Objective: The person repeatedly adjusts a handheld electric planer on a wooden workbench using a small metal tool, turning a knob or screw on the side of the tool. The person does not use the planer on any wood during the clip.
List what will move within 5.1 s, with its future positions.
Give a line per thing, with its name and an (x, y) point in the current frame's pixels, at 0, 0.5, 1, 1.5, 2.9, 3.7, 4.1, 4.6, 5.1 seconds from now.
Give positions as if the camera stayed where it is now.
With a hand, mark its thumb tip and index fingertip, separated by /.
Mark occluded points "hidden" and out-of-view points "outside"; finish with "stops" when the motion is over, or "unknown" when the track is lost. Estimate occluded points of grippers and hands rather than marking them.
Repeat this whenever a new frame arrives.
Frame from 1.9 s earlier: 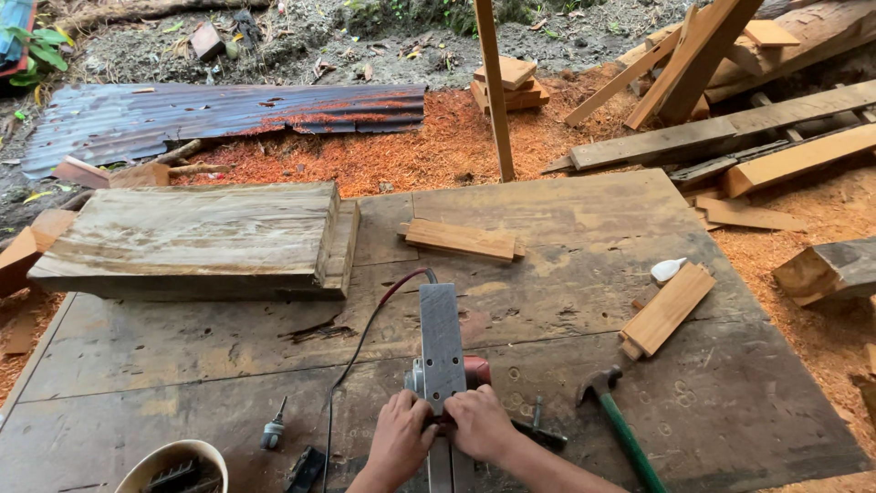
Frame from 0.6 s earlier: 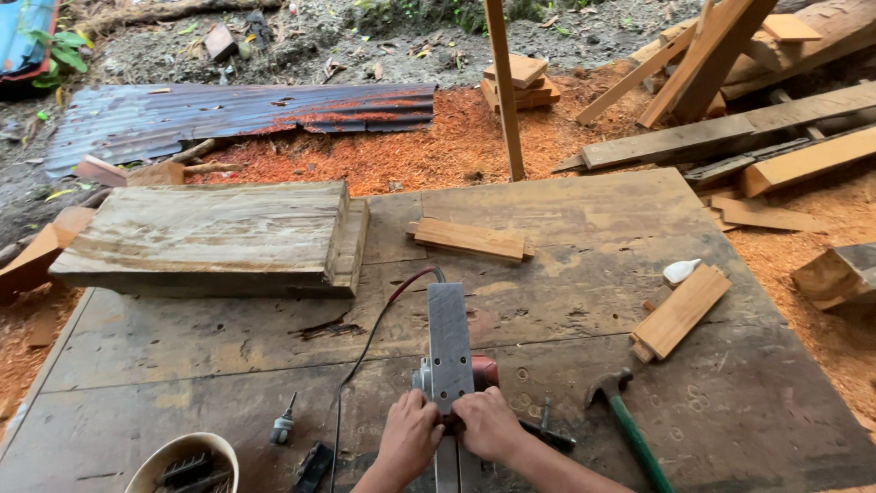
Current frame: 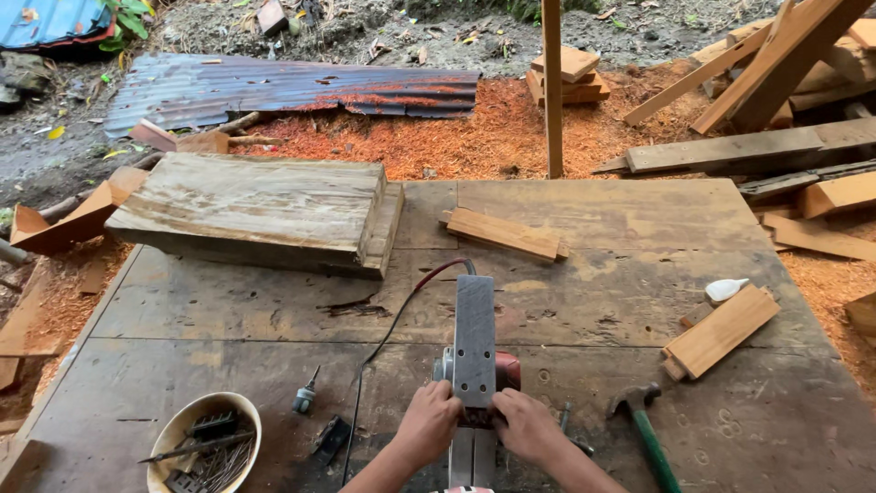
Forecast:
left hand: (454, 419)/(456, 417) (457, 419)/(455, 411) (464, 420)/(459, 412) (467, 421)/(462, 416) (483, 421)/(481, 415) stops
right hand: (497, 422)/(496, 409) (478, 415)/(501, 411) (490, 423)/(494, 409) (490, 420)/(509, 414) (497, 421)/(500, 411) stops

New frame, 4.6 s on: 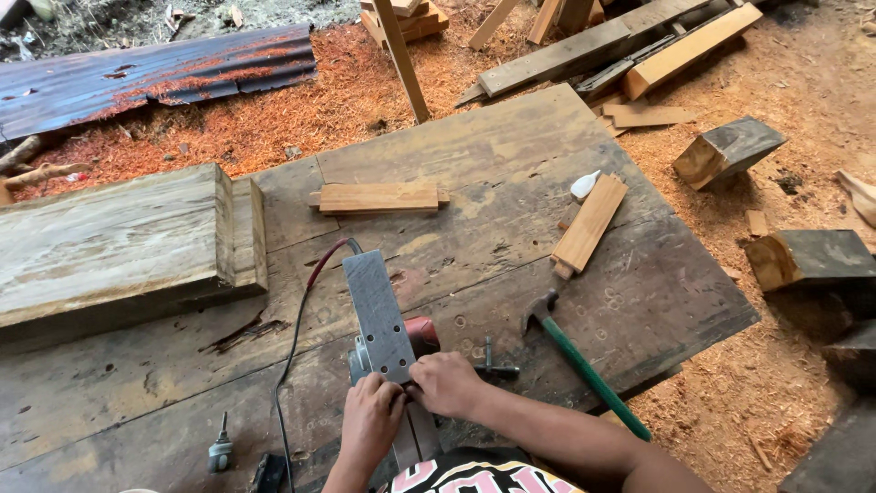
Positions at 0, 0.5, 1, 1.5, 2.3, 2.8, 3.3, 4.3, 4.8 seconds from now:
red and grey electric planer: (387, 345) (387, 346) (380, 349) (366, 354) stops
small metal T-handle socket wrench: (493, 367) (493, 367) (493, 367) (493, 367) (493, 367) (493, 367) (493, 367) (477, 366) (460, 402)
left hand: (404, 397)/(399, 394) (403, 399)/(399, 395) (398, 399)/(395, 393) (363, 424)/(361, 413) (303, 429)/(299, 419) (339, 421)/(333, 393) (337, 422)/(335, 393) (343, 417)/(340, 390) (352, 412)/(338, 387)
right hand: (413, 391)/(423, 383) (414, 393)/(422, 381) (414, 390)/(413, 383) (397, 400)/(402, 391) (388, 404)/(398, 396) (388, 405)/(396, 397) (388, 404)/(393, 399) (475, 373)/(475, 357) (453, 390)/(441, 384)

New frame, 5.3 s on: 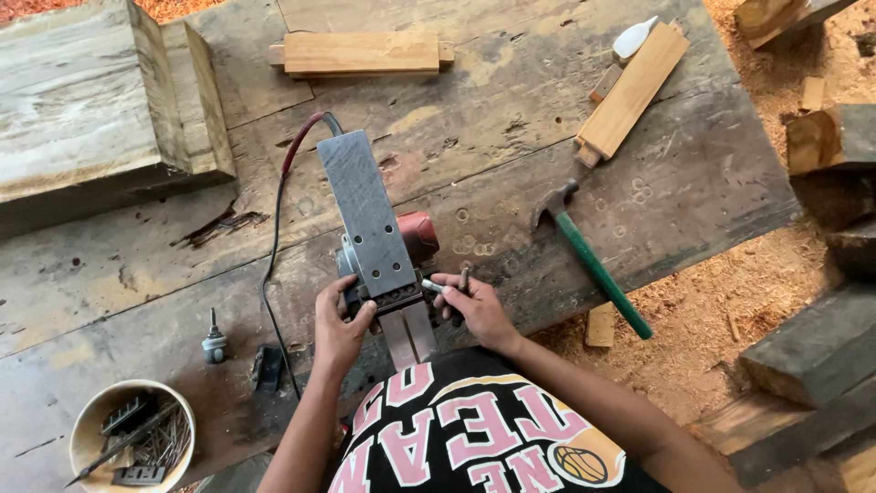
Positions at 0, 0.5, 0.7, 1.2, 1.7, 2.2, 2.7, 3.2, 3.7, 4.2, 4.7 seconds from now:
small metal T-handle socket wrench: (450, 290) (454, 287) (429, 298) (390, 313) (389, 308) (475, 278) (474, 284) (464, 291) (450, 298) (452, 299) (441, 298)
right hand: (448, 291)/(435, 279) (448, 292)/(438, 276) (424, 302)/(414, 284) (400, 316)/(388, 298) (401, 314)/(391, 298) (464, 283)/(454, 270) (462, 293)/(451, 283) (454, 300)/(444, 284) (443, 316)/(429, 287) (443, 306)/(433, 281) (438, 299)/(435, 284)

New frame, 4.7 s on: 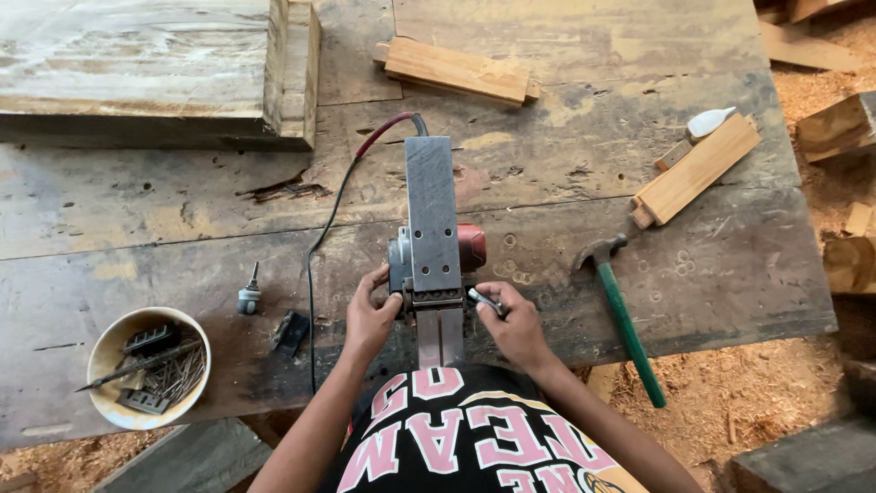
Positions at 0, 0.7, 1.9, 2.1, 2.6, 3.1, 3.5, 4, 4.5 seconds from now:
small metal T-handle socket wrench: (487, 303) (446, 304) (448, 303) (448, 304) (438, 312) (453, 302) (448, 308) (502, 316) (499, 322)
left hand: (397, 296)/(386, 265) (426, 303)/(377, 260) (433, 303)/(377, 263) (428, 302)/(381, 262) (422, 305)/(381, 263) (426, 304)/(375, 264) (430, 302)/(379, 262) (422, 317)/(374, 274) (432, 307)/(380, 264)
right hand: (480, 304)/(480, 290) (445, 315)/(439, 297) (446, 312)/(443, 294) (444, 308)/(441, 290) (433, 315)/(429, 301) (445, 304)/(443, 289) (446, 316)/(441, 298) (492, 316)/(491, 303) (490, 323)/(490, 306)

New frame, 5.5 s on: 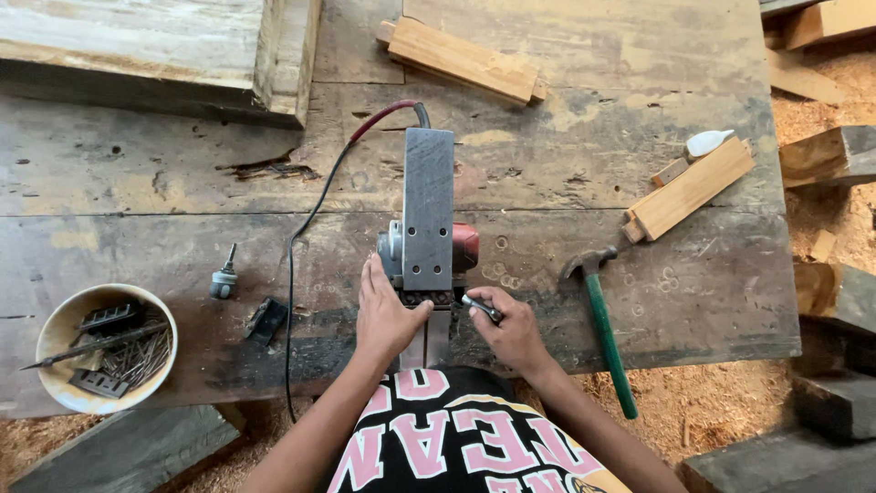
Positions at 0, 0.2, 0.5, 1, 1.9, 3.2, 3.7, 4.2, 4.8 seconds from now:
small metal T-handle socket wrench: (483, 308) (478, 311) (472, 300) (455, 292) (449, 291) (448, 281) (448, 296) (452, 279) (438, 296)
left hand: (427, 306)/(368, 256) (427, 303)/(365, 254) (430, 304)/(369, 253) (433, 297)/(371, 251) (435, 298)/(372, 251) (432, 293)/(373, 244) (415, 300)/(389, 244) stops
right hand: (474, 312)/(472, 294) (470, 313)/(469, 293) (466, 303)/(467, 291) (456, 285)/(453, 288) (461, 293)/(451, 284) (452, 288)/(453, 270) (451, 292)/(451, 294) (441, 291)/(442, 277) (454, 293)/(457, 300)

